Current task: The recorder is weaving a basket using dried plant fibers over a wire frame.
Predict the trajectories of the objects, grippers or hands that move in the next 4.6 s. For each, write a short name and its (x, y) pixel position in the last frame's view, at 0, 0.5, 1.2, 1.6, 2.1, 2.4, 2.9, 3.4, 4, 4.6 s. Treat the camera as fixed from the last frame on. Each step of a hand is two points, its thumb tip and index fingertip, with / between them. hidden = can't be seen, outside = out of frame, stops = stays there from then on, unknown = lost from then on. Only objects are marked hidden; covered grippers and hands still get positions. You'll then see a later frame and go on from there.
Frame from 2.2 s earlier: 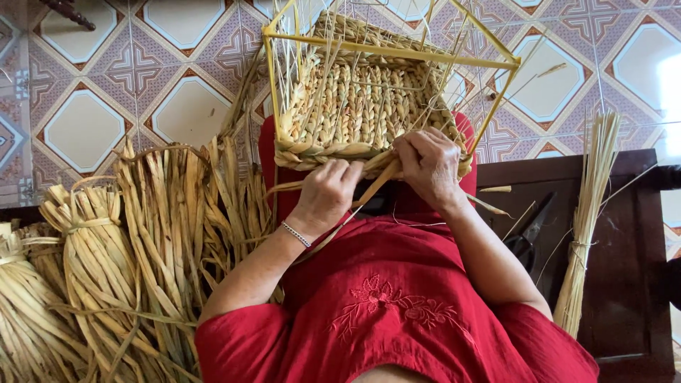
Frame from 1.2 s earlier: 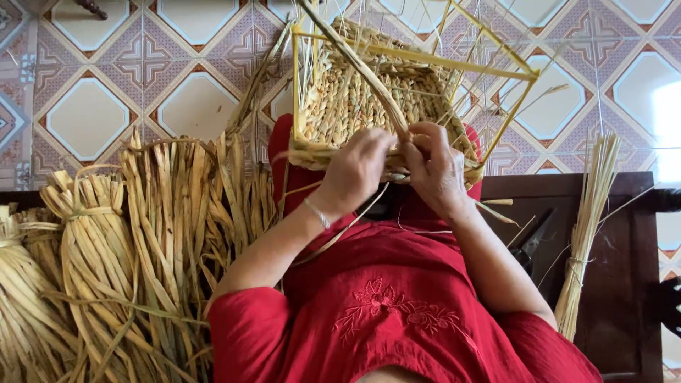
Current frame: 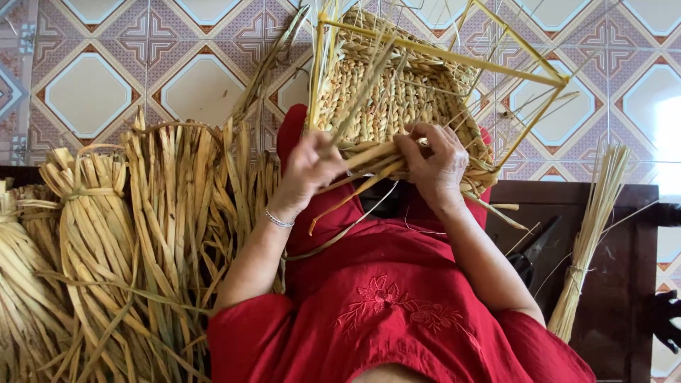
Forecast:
woven basket on yellow wire frame: (402, 101) (412, 99) (419, 100) stops
left hand: (333, 155)/(331, 150) (294, 157)/(320, 180) (298, 160)/(314, 153) (370, 201)/(370, 189) (403, 171)/(403, 164) (405, 147)/(396, 149) (394, 168)/(391, 172) (358, 144)/(361, 136) (358, 172)/(355, 145) (376, 160)/(378, 151)
right hand: (399, 137)/(411, 130) (418, 123)/(424, 126) (412, 136)/(428, 130) (419, 146)/(414, 134) (416, 151)/(416, 144) (419, 153)/(421, 146) (417, 144)/(415, 133) (404, 156)/(401, 144) (407, 134)/(423, 117) (399, 152)/(395, 139)

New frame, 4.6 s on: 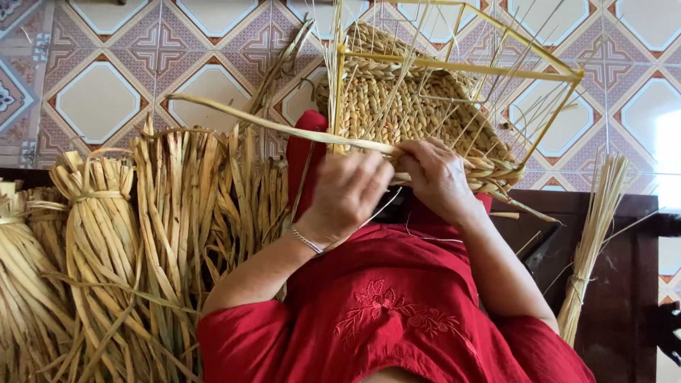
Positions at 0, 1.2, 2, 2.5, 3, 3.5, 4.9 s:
woven basket on yellow wire frame: (428, 112) (432, 111) (427, 111) (426, 115) (431, 115) (425, 117) (407, 101)
left hand: (381, 167)/(383, 158) (345, 160)/(348, 155) (362, 181)/(355, 174) (355, 158)/(348, 148) (361, 170)/(363, 170) (338, 163)/(333, 158) (248, 144)/(252, 136)
right hand: (404, 160)/(400, 147) (393, 159)/(394, 154) (388, 156)/(379, 144) (388, 157)/(389, 154) (389, 153)/(385, 148) (370, 163)/(367, 158) (375, 151)/(378, 145)

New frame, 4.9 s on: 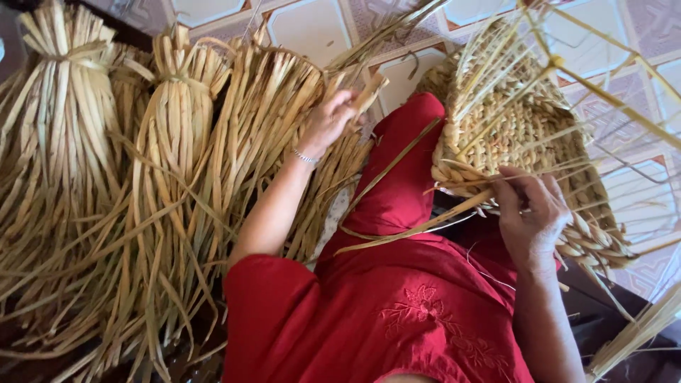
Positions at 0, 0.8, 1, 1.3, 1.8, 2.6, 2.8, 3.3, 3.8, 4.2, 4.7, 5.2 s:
woven basket on yellow wire frame: (527, 133) (552, 125) stops
black-handled scissors: (600, 347) (600, 347) (600, 347) (581, 287) (580, 330) (596, 281) (579, 276) (573, 273) (575, 283) (574, 302) (547, 296) (587, 294)
dried fiber strand: (356, 104) (462, 188) (494, 214) (486, 199) (518, 226) (531, 226) (528, 228) (524, 244) (525, 247) (438, 137) (446, 166) (455, 122)
left hand: (355, 107)/(360, 100) (465, 192)/(473, 187) (493, 215)/(493, 201) (493, 199)/(493, 188) (522, 222)/(529, 213) (541, 205)/(549, 196) (539, 204)/(544, 197) (538, 220)/(542, 212) (532, 228)/(535, 223) (463, 112)/(470, 110) (478, 152)/(492, 147) (476, 123)/(478, 111)
right hand: (499, 177)/(506, 173) (596, 240)/(607, 236) (598, 271)/(602, 267) (541, 297)/(560, 302) (547, 320)/(567, 330) (520, 284)/(591, 259) (512, 281)/(570, 255) (516, 278)/(571, 258) (531, 275)/(573, 263) (548, 299)/(571, 308) (524, 304)/(549, 312) (602, 261)/(605, 258)

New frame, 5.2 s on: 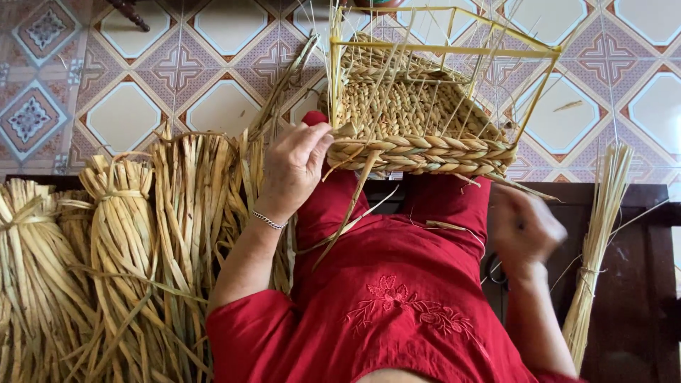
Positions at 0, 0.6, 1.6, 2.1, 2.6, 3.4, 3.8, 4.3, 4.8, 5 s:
woven basket on yellow wire frame: (424, 104) (422, 104) (428, 109) (424, 109) (431, 107) (422, 108) (419, 107) (397, 104) stops
dried fiber strand: (319, 144) (338, 150) (347, 154) (344, 156) (360, 162) (340, 179) (326, 238) (305, 237) (301, 234) (313, 234)
left hand: (334, 137)/(332, 128) (349, 147)/(342, 138) (353, 184)/(374, 168) (353, 150)/(348, 122) (354, 159)/(356, 158) (330, 169)/(321, 165) (352, 215)/(353, 201) (289, 194)/(291, 198) (263, 183)/(263, 184) (250, 178)/(250, 175)
right hand: (502, 192)/(502, 189) (372, 147)/(371, 139) (380, 135)/(398, 99) (371, 153)/(366, 145) (372, 145)/(372, 140) (358, 137)/(371, 119) (350, 142)/(346, 136) (344, 143)/(338, 139) (354, 141)/(349, 140) (375, 137)/(375, 132)

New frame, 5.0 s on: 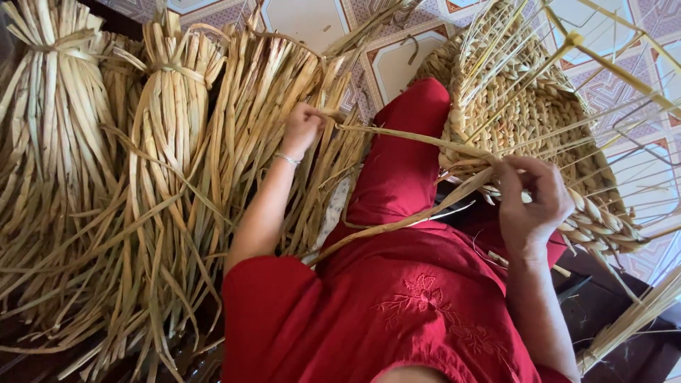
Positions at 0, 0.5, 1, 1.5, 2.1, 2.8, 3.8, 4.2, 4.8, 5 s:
woven basket on yellow wire frame: (537, 128) (540, 127) (570, 156) stops
dried fiber strand: (383, 228) (385, 231) (458, 214) stops
wide dried fiber strand: (314, 117) (284, 77) (389, 176) (376, 171) (422, 190) (454, 206) (484, 210) (478, 236) (496, 241) (498, 267)
left hand: (319, 116)/(320, 113) (278, 83)/(279, 70) (320, 202)/(327, 201) (289, 166)/(298, 167) (449, 205)/(457, 185) (447, 215)/(474, 191) (477, 186)/(492, 183) (487, 259)/(481, 247) (485, 233)/(514, 227) (485, 273)/(485, 264)
right hand: (507, 165)/(513, 162) (486, 180)/(488, 174) (481, 180)/(461, 127) (501, 193)/(501, 153) (469, 202)/(476, 185) (531, 231)/(559, 209) (496, 258)/(504, 269) (509, 244)/(515, 255) (507, 273)/(493, 276) (518, 274)/(520, 271)

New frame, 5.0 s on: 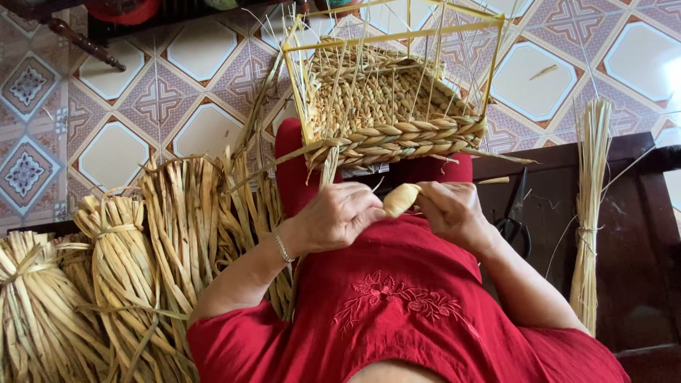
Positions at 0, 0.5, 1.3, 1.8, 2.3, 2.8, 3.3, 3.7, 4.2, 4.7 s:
wide dried fiber strand: (394, 202) (407, 207) (409, 197) (418, 189) (430, 199) (450, 184) (468, 181) (466, 187) (466, 177) (454, 194)
left hand: (381, 213)/(376, 206) (409, 228)/(410, 184) (413, 194)/(413, 197) (403, 202)/(407, 183) (423, 213)/(421, 190) (455, 187)/(455, 190) (467, 190)/(465, 198) (463, 193)/(467, 192) (464, 184)/(469, 176) (460, 171)/(459, 171)
right hand: (417, 197)/(416, 194) (430, 195)/(421, 185) (420, 200)/(419, 202) (463, 189)/(464, 184) (475, 176)/(485, 160) (489, 168)/(484, 163) (495, 173)/(486, 166) (512, 163)/(494, 160) (495, 241)/(510, 237) (501, 239)/(523, 230)

